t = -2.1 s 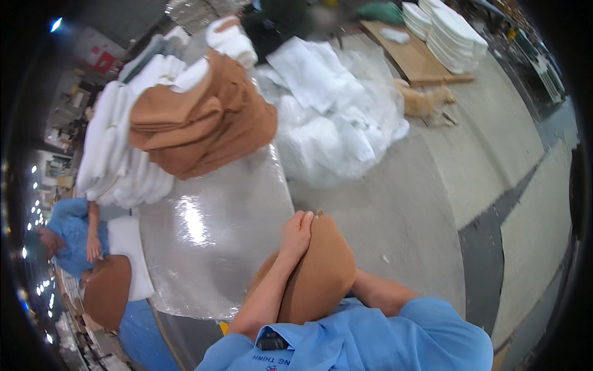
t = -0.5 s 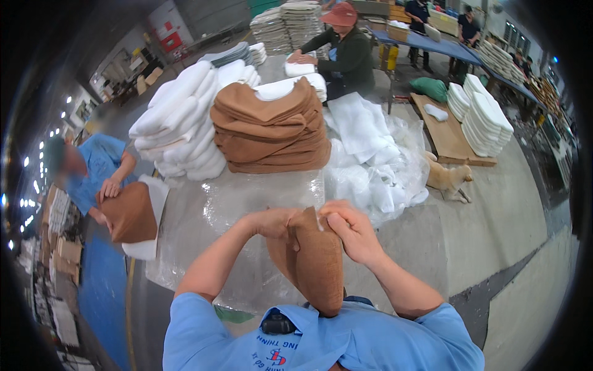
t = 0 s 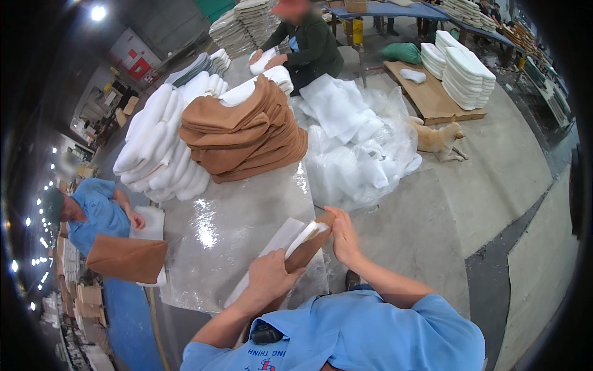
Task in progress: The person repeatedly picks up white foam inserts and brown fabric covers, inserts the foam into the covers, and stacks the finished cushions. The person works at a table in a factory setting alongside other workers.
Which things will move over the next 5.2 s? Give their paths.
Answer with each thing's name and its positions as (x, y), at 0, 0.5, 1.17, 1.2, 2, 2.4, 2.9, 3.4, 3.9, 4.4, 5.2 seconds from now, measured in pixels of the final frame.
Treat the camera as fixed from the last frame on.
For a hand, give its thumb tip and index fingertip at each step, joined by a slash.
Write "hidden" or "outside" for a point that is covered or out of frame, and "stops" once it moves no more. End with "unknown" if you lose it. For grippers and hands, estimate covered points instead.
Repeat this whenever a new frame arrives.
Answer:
brown fabric-covered foam cushion: (287, 260) (301, 267) (315, 264) (315, 263) (307, 253) (296, 252) (307, 254) (290, 272) (288, 283) (269, 258) (274, 253)
left hand: (303, 271)/(283, 259) (303, 246)/(297, 230) (333, 229)/(338, 223) (333, 230)/(338, 224) (322, 222)/(326, 227) (312, 223)/(315, 229) (316, 226)/(320, 230) (255, 254)/(262, 252) (251, 328)/(257, 316) (208, 267)/(215, 257) (213, 222)/(226, 211)
right hand: (336, 219)/(328, 208) (328, 220)/(328, 211) (334, 234)/(342, 241) (335, 234)/(343, 242) (319, 239)/(327, 245) (308, 243)/(318, 247) (328, 218)/(326, 215) (320, 226)/(322, 221) (325, 218)/(325, 218) (340, 245)/(342, 244) (217, 224)/(213, 221)

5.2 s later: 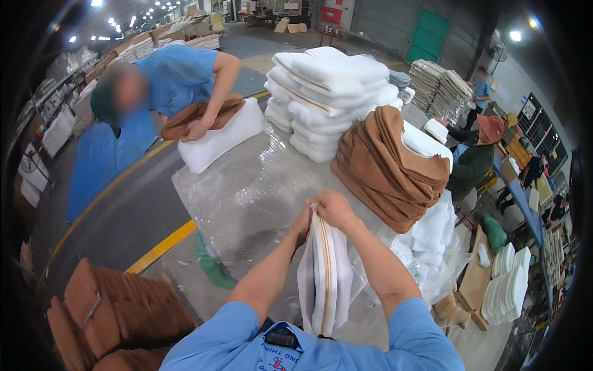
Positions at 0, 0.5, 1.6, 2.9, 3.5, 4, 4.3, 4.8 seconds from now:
brown fabric-covered foam cushion: (324, 274) (327, 270) (337, 276) (330, 265) (332, 265) (334, 265) (334, 263) (336, 255)
left hand: (309, 198)/(325, 203) (315, 198)/(327, 206) (337, 221)/(336, 200) (222, 253)/(223, 249) (215, 236)/(208, 230) (322, 216)/(323, 213) (316, 202)/(323, 201) (328, 187)/(329, 182)
right hand: (318, 207)/(316, 201) (348, 204)/(344, 199) (341, 202)/(336, 203) (343, 216)/(344, 203) (344, 217)/(347, 201) (345, 196)/(339, 192) (344, 179)/(335, 180) (342, 178)/(327, 178)

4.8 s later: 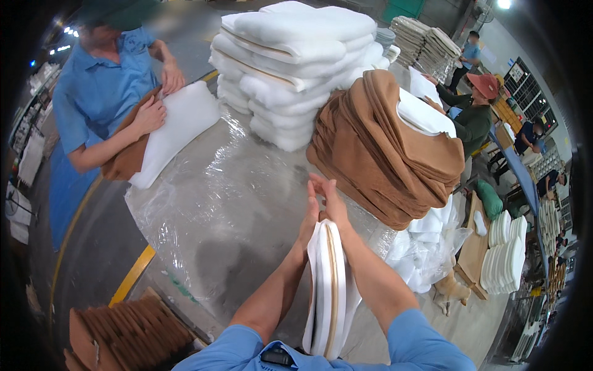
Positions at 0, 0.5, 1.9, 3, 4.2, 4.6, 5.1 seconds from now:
brown fabric-covered foam cushion: (326, 283) (335, 286) (337, 296) (358, 276) (357, 288) (358, 278) (370, 266)
left hand: (309, 196)/(311, 181) (329, 186)/(329, 177) (401, 227)/(395, 219) (353, 207)/(358, 231) (340, 272)/(346, 277) (338, 227)/(349, 236) (370, 208)/(371, 229)
right hand: (329, 178)/(308, 176) (350, 195)/(347, 175) (343, 237)/(341, 239) (380, 252)/(370, 255) (397, 266)/(386, 266) (393, 258)/(380, 258) (389, 251)/(377, 254)

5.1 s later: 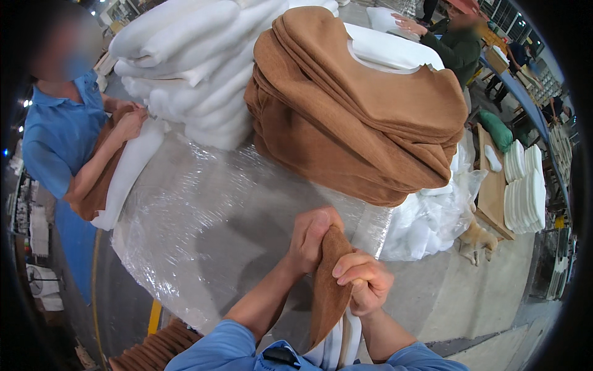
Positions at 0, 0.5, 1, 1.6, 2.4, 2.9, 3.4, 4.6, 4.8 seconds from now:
brown fabric-covered foam cushion: (332, 299) (325, 321) (313, 317) (276, 323) (302, 321) (310, 311) (312, 310) (305, 337) (307, 337)
left hand: (324, 212)/(336, 235) (323, 241)/(332, 249) (290, 222)/(304, 220) (228, 315)/(244, 304) (318, 342)/(304, 315) (299, 314)/(288, 290) (294, 319)/(287, 296) (207, 338)/(232, 334) (211, 339)/(234, 334)
right hand: (353, 282)/(341, 281) (332, 294)/(326, 290) (376, 274)/(370, 263) (323, 320)/(332, 300) (370, 300)/(336, 284) (369, 301)/(379, 282) (304, 333)/(304, 306) (412, 299)/(387, 301) (412, 301)/(386, 302)

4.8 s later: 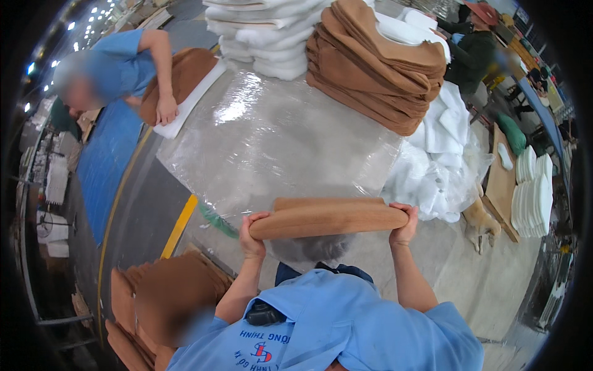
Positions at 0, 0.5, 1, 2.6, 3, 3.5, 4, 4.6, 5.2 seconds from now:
brown fabric-covered foam cushion: (328, 219) (326, 194) (345, 218) (324, 227) (327, 226) (314, 223) (311, 224) (310, 223) (305, 219)
left hand: (241, 216)/(263, 215) (244, 193)/(256, 187) (254, 209)/(273, 204) (238, 245)/(240, 227) (243, 252)/(242, 231) (249, 248)/(242, 228) (261, 232)/(244, 221) (264, 242)/(254, 219) (268, 234)/(244, 225)
right hand: (416, 205)/(395, 205) (405, 186)/(396, 180) (417, 176)/(400, 187) (419, 201)/(389, 194) (406, 212)/(395, 196) (380, 239)/(384, 215) (310, 235)/(324, 203) (281, 262)/(265, 246) (352, 192)/(355, 178)

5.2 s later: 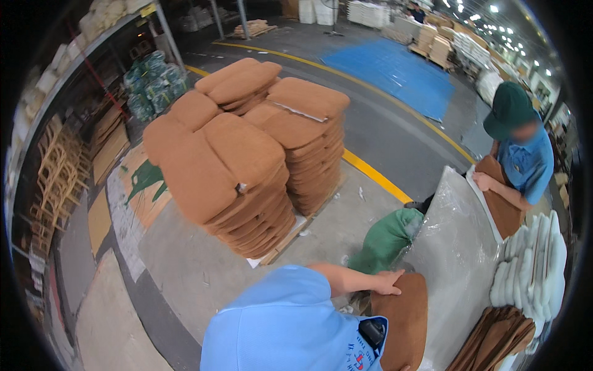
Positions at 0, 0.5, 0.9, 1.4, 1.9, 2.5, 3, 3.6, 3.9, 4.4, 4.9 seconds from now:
brown fabric-covered foam cushion: (400, 320) (379, 316) (330, 258) (186, 131) (151, 86) (170, 116) (173, 107) hidden hidden hidden hidden
left hand: (401, 293)/(406, 268) (346, 300)/(343, 295) (270, 244)/(285, 229) (146, 154)/(157, 150) (123, 109)/(129, 108) (151, 130)/(156, 131) (151, 119)/(157, 121) (265, 189)/(273, 181) (357, 284)/(362, 284) (427, 322)/(429, 322) (439, 324)/(439, 319)
right hand: (420, 358)/(424, 357) (457, 331)/(455, 318) (451, 291)/(444, 270) (364, 238)/(354, 229) (336, 262)/(322, 259) (307, 272)/(303, 275) (305, 299)/(300, 299) (323, 364)/(317, 360) outside outside unknown

